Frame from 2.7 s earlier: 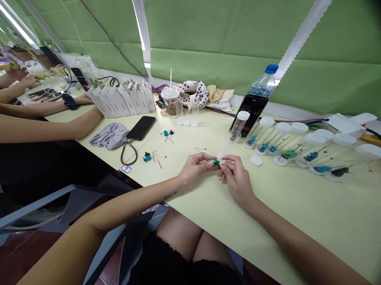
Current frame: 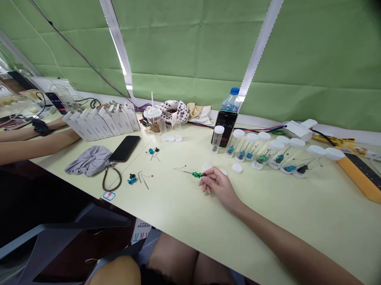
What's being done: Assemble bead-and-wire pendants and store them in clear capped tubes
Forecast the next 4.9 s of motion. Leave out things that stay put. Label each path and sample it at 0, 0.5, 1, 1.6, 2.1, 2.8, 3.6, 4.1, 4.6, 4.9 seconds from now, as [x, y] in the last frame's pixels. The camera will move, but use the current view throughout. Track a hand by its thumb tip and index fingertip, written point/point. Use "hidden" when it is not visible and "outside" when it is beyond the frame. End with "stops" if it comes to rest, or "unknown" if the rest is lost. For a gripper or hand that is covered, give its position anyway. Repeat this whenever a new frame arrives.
green and black bead-and-wire pendant: [198, 175] [202, 169] [205, 169] [203, 176] [202, 175] [202, 173] [201, 173] [201, 174] [199, 169] [201, 172]

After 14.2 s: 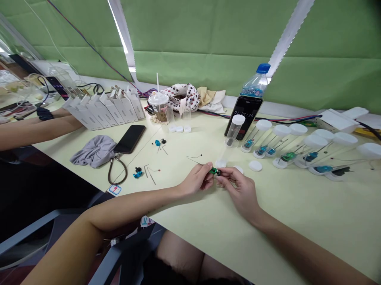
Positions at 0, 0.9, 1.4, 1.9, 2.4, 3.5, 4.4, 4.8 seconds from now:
right hand: [220, 178]/[217, 173] [219, 177]/[220, 166] [219, 177]/[217, 174] [222, 176]/[216, 177] [218, 177]/[217, 173] [229, 175]/[219, 170] stops

